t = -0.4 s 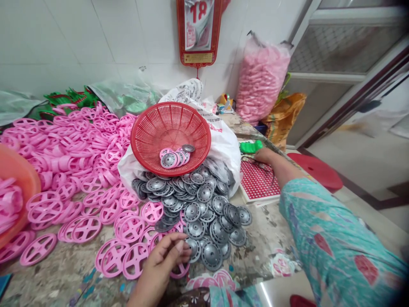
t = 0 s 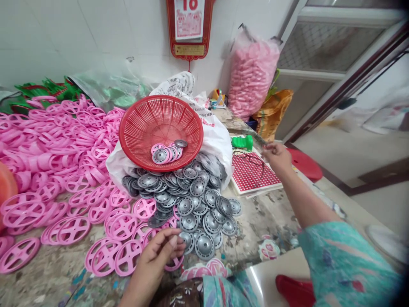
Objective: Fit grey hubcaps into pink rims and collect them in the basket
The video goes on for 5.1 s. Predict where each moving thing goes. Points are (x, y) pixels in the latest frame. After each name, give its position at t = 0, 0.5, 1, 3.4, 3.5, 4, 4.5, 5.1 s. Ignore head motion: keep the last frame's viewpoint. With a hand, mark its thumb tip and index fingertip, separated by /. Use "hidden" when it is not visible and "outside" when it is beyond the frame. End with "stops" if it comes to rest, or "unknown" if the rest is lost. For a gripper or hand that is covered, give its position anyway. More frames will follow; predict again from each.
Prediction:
dark-framed eyeglasses: (251, 161) (251, 161) (251, 161) (251, 161) (251, 161) (252, 160) (267, 172) (268, 169)
left hand: (177, 237)/(180, 232) (183, 241)/(184, 236) (185, 246)/(186, 239) (186, 251)/(187, 243) stops
right hand: (262, 151)/(264, 148) (287, 210)/(283, 205) (299, 217)/(293, 210) (294, 191)/(295, 190) (288, 186)/(290, 186) (260, 167)/(262, 171) (283, 181)/(284, 186) (280, 174)/(281, 177)

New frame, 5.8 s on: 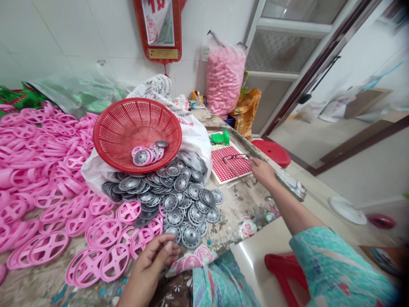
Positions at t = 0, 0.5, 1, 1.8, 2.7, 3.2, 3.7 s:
left hand: (171, 243)/(173, 237) (170, 244)/(173, 239) (169, 245)/(173, 239) (139, 245)/(145, 237) (158, 249)/(163, 242) (170, 256)/(174, 249) (176, 265)/(179, 256)
right hand: (249, 161)/(247, 162) (238, 166)/(236, 165) (253, 151)/(252, 146) (176, 214)/(164, 212) (238, 170)/(238, 171) unknown

